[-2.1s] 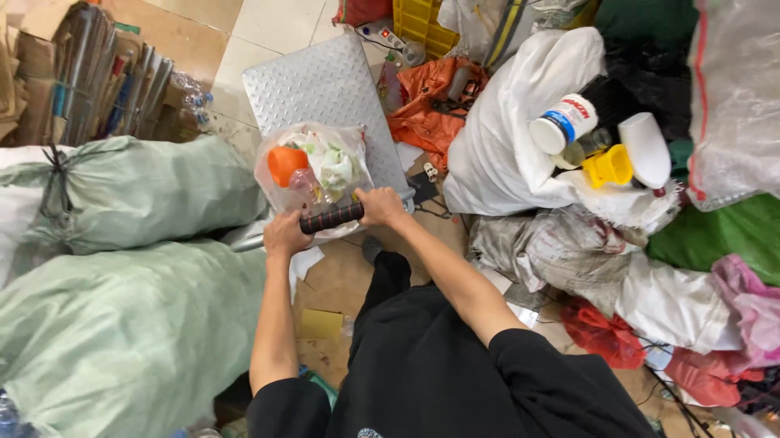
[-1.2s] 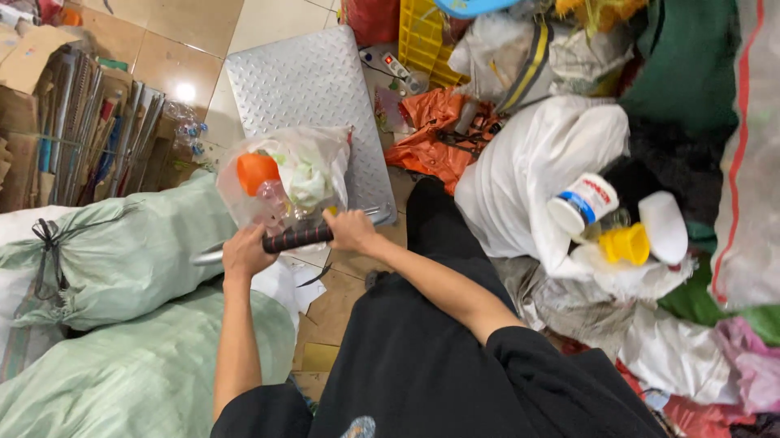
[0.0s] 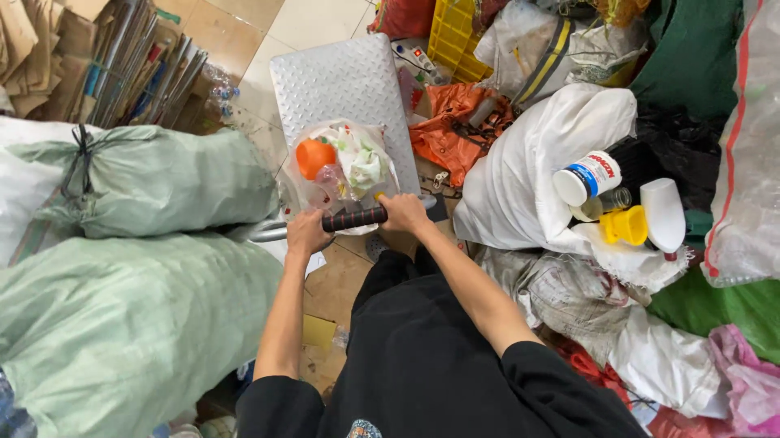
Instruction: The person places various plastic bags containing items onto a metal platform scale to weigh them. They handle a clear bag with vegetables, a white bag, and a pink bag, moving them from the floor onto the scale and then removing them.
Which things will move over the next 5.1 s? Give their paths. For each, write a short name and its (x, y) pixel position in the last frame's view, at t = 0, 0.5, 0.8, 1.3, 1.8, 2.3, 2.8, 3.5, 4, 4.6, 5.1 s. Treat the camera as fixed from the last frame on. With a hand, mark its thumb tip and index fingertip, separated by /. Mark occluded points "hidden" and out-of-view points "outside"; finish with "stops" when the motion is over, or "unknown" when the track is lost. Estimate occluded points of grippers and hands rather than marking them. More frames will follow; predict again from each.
metal platform trolley with padded handle: (345, 131) (374, 206) (386, 237) (411, 289) (434, 339) (465, 402) (495, 433) (412, 263) stops
white printed sack of plastic containers: (341, 168) (341, 168) (341, 168) (341, 168) (341, 168) (341, 168) outside (506, 387) (498, 392) outside outside
left hand: (328, 227)/(323, 217) (361, 300)/(353, 290) (374, 329)/(368, 321) (418, 362)/(408, 355) (450, 400)/(442, 385) outside outside (497, 409)/(489, 414) (471, 410)/(468, 413) outside outside
right hand: (384, 219)/(384, 205) (411, 291)/(413, 278) (426, 318)/(428, 306) (471, 359)/(474, 348) (504, 398)/(506, 385) (561, 437)/(562, 422) outside/(610, 437) (564, 376)/(570, 363) (543, 367)/(546, 363) outside outside

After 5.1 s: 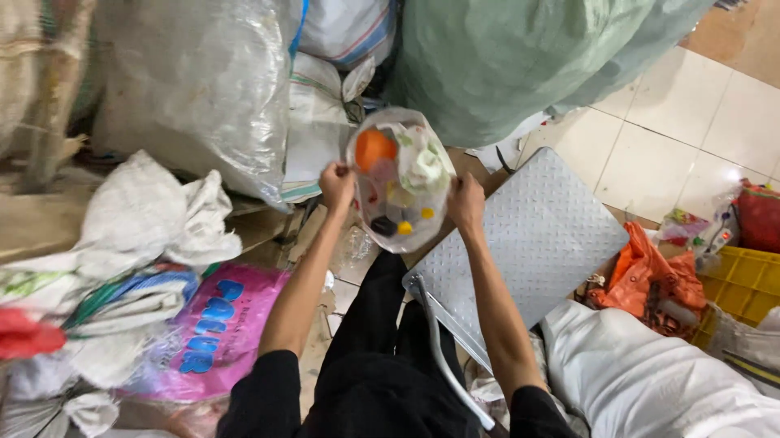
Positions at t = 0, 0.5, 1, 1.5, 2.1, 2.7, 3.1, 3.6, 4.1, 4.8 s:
white printed sack of plastic containers: (399, 176) (395, 119) (384, 168) stops
left hand: (358, 165)/(350, 172) (380, 180)/(370, 173) (443, 208)/(422, 181) (527, 403)/(546, 371) outside outside outside outside outside outside
right hand: (453, 174)/(457, 179) (443, 118)/(447, 120) (467, 210)/(492, 194) (540, 422)/(574, 434) outside outside outside outside outside outside

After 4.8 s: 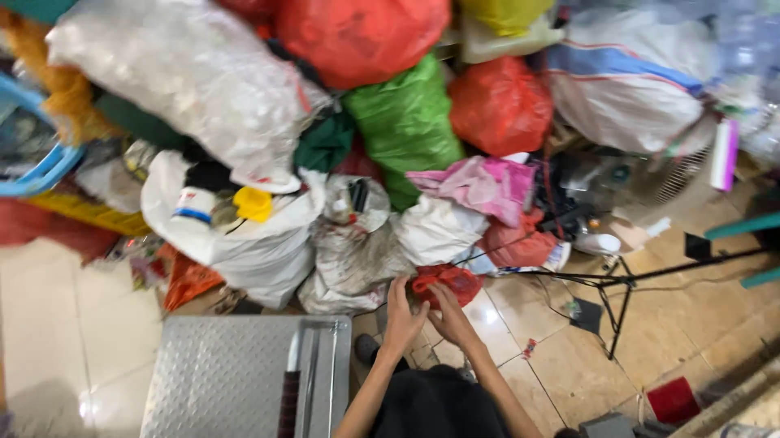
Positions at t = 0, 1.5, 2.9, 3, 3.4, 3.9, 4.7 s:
large clear bag of bottles with red stripe: (189, 83) (163, 51) (184, 58) (187, 62) (226, 75) (237, 76) (228, 80)
left hand: (426, 305)/(407, 278) (271, 160)/(232, 152) (28, 79)/(18, 86) (98, 109)/(86, 116) (250, 186)/(238, 184) (272, 177)/(257, 176) (242, 166)/(229, 171)
right hand: (426, 312)/(429, 284) (276, 138)/(277, 149) (313, 165)/(311, 170) (313, 169)/(311, 175) (329, 160)/(332, 164) (325, 156)/(329, 159) (298, 131)/(307, 136)

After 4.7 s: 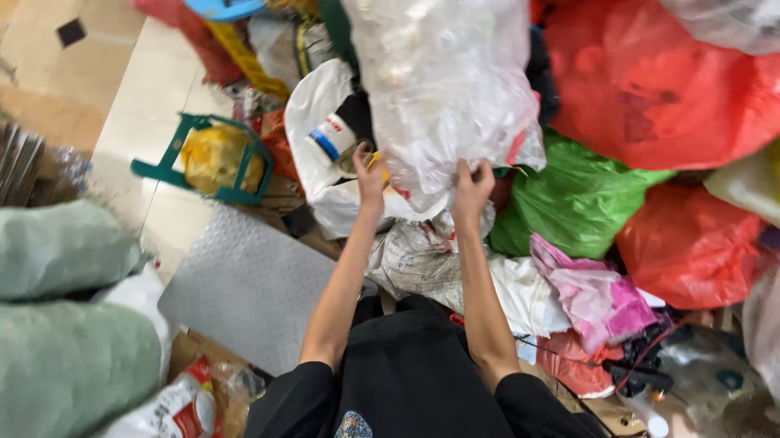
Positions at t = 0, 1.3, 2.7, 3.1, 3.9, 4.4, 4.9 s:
metal platform trolley with padded handle: (256, 292) (256, 292) (256, 292) (256, 292) (256, 303) (251, 314) (261, 333)
large clear bag of bottles with red stripe: (445, 85) (289, 171) (255, 360) (248, 376) (252, 389) stops
left hand: (386, 152)/(369, 142) (281, 285)/(296, 253) (244, 411)/(245, 402) (276, 407)/(241, 418) (292, 408)/(270, 405) (329, 413)/(302, 417) outside
right hand: (463, 159)/(467, 169) (336, 264)/(366, 266) (289, 362)/(295, 359) (260, 390)/(264, 388) (324, 359)/(318, 340) (341, 380)/(335, 361) outside/(330, 437)

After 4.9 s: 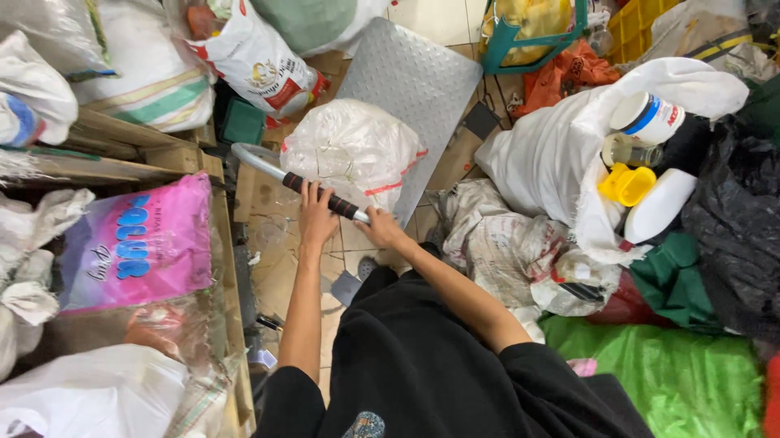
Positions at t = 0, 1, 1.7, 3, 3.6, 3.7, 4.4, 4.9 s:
metal platform trolley with padded handle: (390, 122) (348, 142) stops
teal plastic stool holding a yellow bag: (530, 30) (530, 30) (530, 30) (541, 10) outside outside outside outside
left hand: (334, 215)/(333, 191) (400, 168)/(405, 164) (560, 16)/outside outside outside outside outside outside
right hand: (356, 221)/(367, 211) (502, 193)/(503, 187) (578, 33)/(595, 24) (534, 45)/(544, 61) outside/(550, 11) outside outside outside

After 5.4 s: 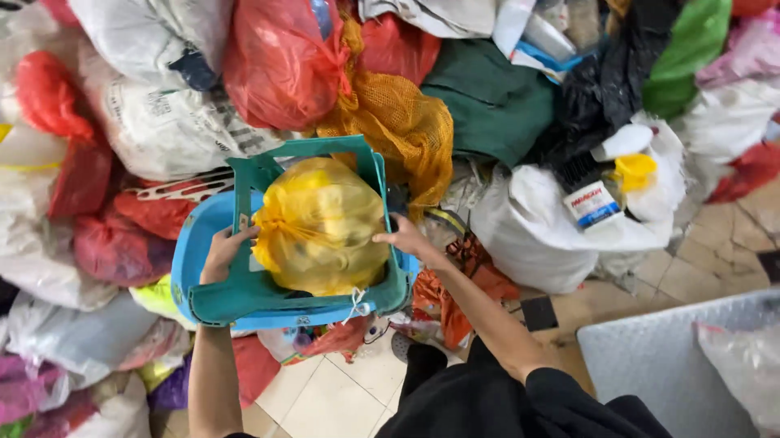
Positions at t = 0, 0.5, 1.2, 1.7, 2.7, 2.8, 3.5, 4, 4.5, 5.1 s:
teal plastic stool holding a yellow bag: (314, 231) (245, 225) (229, 245) (461, 260) (461, 260) (461, 260) hidden hidden hidden hidden
left hand: (256, 228)/(255, 231) (225, 220)/(228, 209) (190, 275)/(189, 265) (351, 338)/(350, 329) (702, 348)/(705, 308) (717, 342)/(721, 302) (714, 214)/(715, 184) (725, 200)/(729, 170) outside outside
right hand: (374, 238)/(379, 218) (352, 234)/(370, 215) (364, 238)/(385, 219) (419, 262)/(431, 244) (713, 358)/(745, 353) (730, 351)/(764, 347) (732, 215)/(760, 211) (746, 227)/(772, 231) outside outside

